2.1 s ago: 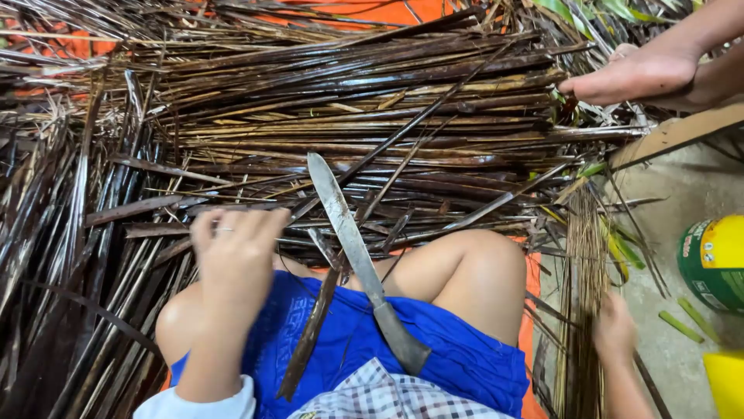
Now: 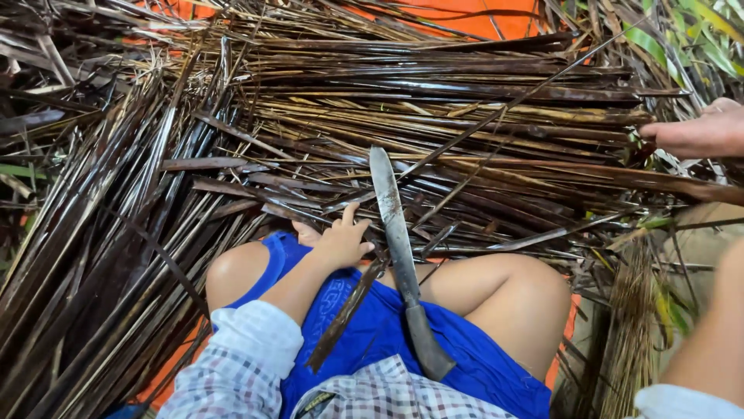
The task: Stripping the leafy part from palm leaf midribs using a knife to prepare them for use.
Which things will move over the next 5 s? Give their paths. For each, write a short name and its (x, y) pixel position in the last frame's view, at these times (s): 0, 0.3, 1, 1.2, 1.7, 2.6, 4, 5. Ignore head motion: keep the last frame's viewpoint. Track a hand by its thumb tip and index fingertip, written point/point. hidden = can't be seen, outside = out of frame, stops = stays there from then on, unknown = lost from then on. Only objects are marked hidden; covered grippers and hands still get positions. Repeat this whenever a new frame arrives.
large machete knife: (403, 265) (403, 265) (403, 265) (403, 265) (404, 264) (379, 249) (382, 247) (417, 228)
brown palm leaflet with thin midrib: hidden hidden (355, 100) (310, 93) (306, 98) (438, 102) (443, 123) (451, 161)
left hand: (373, 249)/(367, 224) (382, 242)/(377, 221) (369, 195)/(381, 191) (339, 186)/(349, 177) (332, 187)/(339, 175) (359, 203)/(364, 213) (374, 226)/(374, 221) (288, 245)/(299, 244)

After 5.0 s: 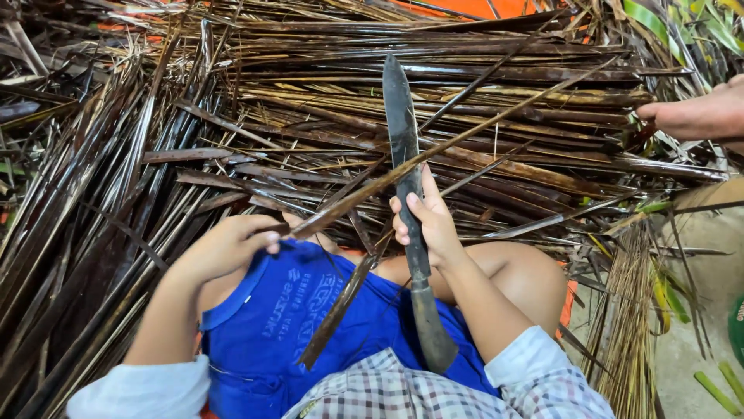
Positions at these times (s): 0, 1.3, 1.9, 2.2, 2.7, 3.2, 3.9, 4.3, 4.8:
large machete knife: (413, 215) (492, 191) (492, 168) (391, 205) (387, 204) (406, 195) (418, 192) (429, 193) (476, 180)
brown palm leaflet with thin midrib: (448, 144) (311, 226) (314, 83) (409, 71) (508, 106) (508, 131) (416, 180) (322, 209) hidden
left hand: (278, 235)/(290, 234) (32, 257)/(38, 230) (304, 173)/(296, 169) (361, 198)/(368, 180) (392, 216)/(395, 217) (342, 236)/(350, 242) (207, 271)/(218, 261) (115, 298)/(125, 300) unknown
right hand: (407, 196)/(420, 159) (497, 167)/(533, 143) (482, 199)/(528, 155) (404, 246)/(434, 178) (407, 250)/(404, 188) (421, 240)/(426, 182) (432, 227)/(438, 175) (439, 224)/(446, 171) (470, 201)/(497, 155)

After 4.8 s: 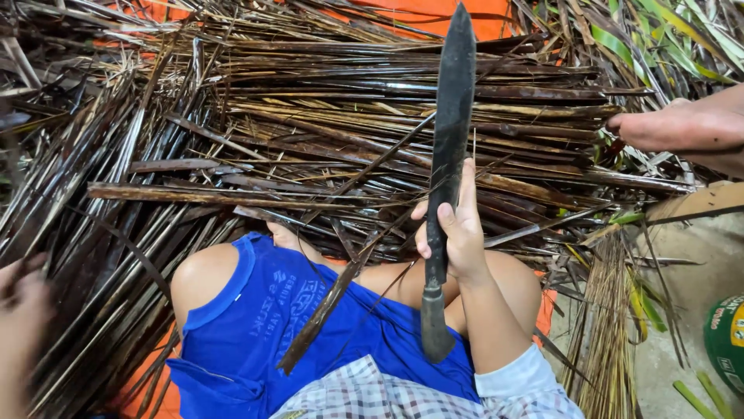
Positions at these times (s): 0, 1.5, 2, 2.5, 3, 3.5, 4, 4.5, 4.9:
large machete knife: (445, 184) (356, 214) (355, 213) (395, 195) (358, 211) (401, 193) (391, 198) (397, 197) (413, 193)
brown palm leaflet with thin midrib: hidden (500, 171) (477, 169) (464, 157) (475, 165) (456, 168) (482, 163) (459, 165) (422, 182)
right hand: (442, 205)/(468, 162) (375, 262)/(380, 197) (375, 259)/(381, 198) (401, 236)/(415, 181) (377, 260)/(383, 196) (406, 236)/(420, 179) (398, 244)/(418, 183) (405, 240)/(419, 184) (416, 228)/(432, 175)

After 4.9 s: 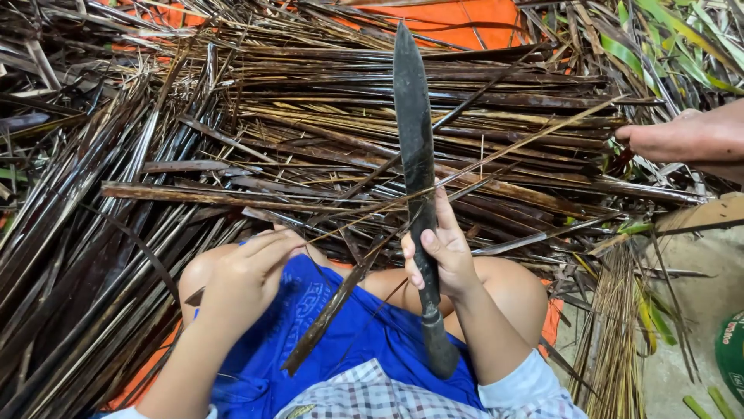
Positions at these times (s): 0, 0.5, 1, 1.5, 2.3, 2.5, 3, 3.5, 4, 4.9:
large machete knife: (421, 200) (433, 199) (446, 196) (462, 191) (473, 188) (475, 189) (453, 190) (437, 195) (423, 205) (386, 221)
brown palm leaflet with thin midrib: (430, 190) (404, 202) (376, 218) (324, 243) (346, 227) (353, 222) (375, 206) (412, 196) (363, 235) (347, 226)
left hand: (292, 250)/(304, 245) (264, 273)/(272, 277) (209, 298)/(226, 298) (145, 318)/(161, 326) (52, 348)/(76, 346) (47, 318)/(64, 327) (310, 165)/(312, 159) (397, 200)/(394, 194) (409, 289)/(418, 269) (366, 218)/(385, 213)
right hand: (423, 234)/(439, 183) (436, 229)/(451, 181) (447, 224)/(463, 177) (460, 216)/(479, 171) (469, 201)/(495, 160) (469, 199)/(505, 162) (451, 215)/(456, 180) (439, 231)/(435, 190) (426, 229)/(428, 187) (395, 258)/(407, 198)

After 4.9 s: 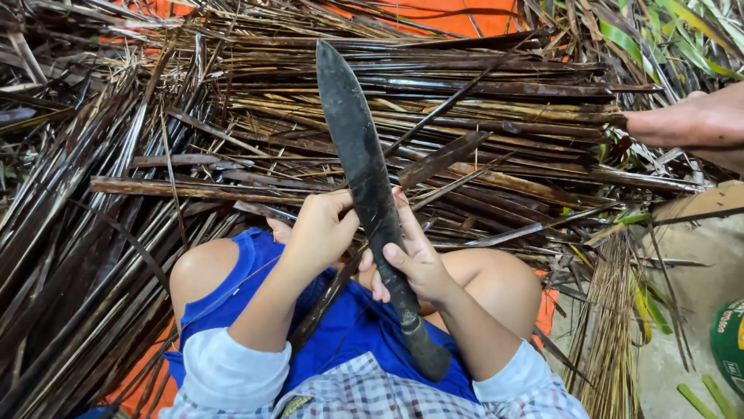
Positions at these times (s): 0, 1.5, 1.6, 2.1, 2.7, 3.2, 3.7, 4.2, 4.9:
large machete knife: (377, 213) (350, 221) (366, 215) (429, 194) (334, 237) (342, 232) (367, 215) (387, 259) (370, 276)
brown palm leaflet with thin midrib: (337, 219) (310, 220) (308, 224) (290, 232) (284, 243) (288, 247) (287, 250) (263, 257) (258, 262)
left hand: (356, 210)/(377, 205) (321, 217)/(332, 217) (321, 217)/(331, 215) (299, 224)/(310, 220) (301, 234)/(316, 234) (316, 236)/(328, 237) (307, 245)/(321, 245) (279, 247)/(292, 244) (345, 260)/(340, 263)
right hand: (386, 251)/(399, 190) (370, 263)/(374, 198) (382, 254)/(389, 189) (426, 231)/(447, 171) (355, 275)/(357, 207) (365, 274)/(369, 207) (383, 258)/(389, 193) (374, 232)/(398, 196) (384, 249)/(388, 241)

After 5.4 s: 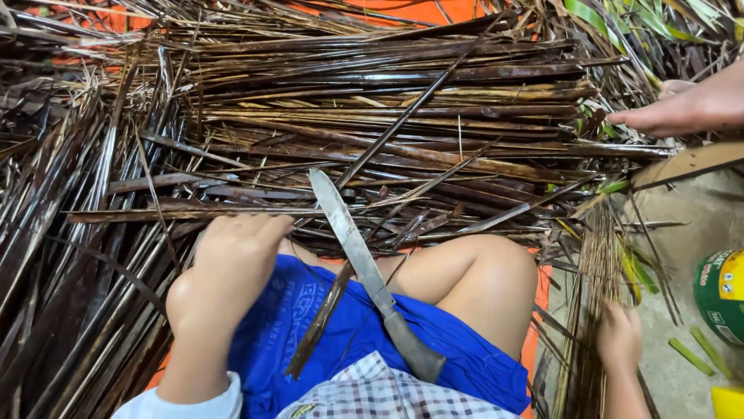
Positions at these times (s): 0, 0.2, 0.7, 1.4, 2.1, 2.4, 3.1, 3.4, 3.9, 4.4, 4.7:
large machete knife: (369, 275) (369, 275) (369, 275) (369, 275) (369, 275) (369, 275) (369, 276) (393, 224) (344, 241) stops
golden-brown palm leaflet: (432, 156) (432, 156) (432, 156) (425, 158) (380, 119) (292, 100) (262, 124) (240, 125) (341, 98) (348, 103) (349, 94)
left hand: (271, 237)/(288, 228) (278, 226)/(274, 229) (309, 213)/(299, 223) (300, 217)/(300, 197) (395, 234)/(390, 197) (334, 211)/(346, 196) (323, 194)/(323, 175) (298, 183)/(300, 174) (326, 209)/(339, 192) (334, 215)/(343, 204) (339, 216)/(344, 208)
right hand: (613, 321)/(607, 302) (635, 388)/(637, 382) (604, 329)/(617, 333) (428, 164)/(426, 152) (417, 33)/(430, 26) (376, 100)/(374, 90) (348, 248)/(347, 245) (383, 209)/(382, 200) (344, 247)/(347, 190) (338, 252)/(339, 193) (340, 249)/(341, 191)

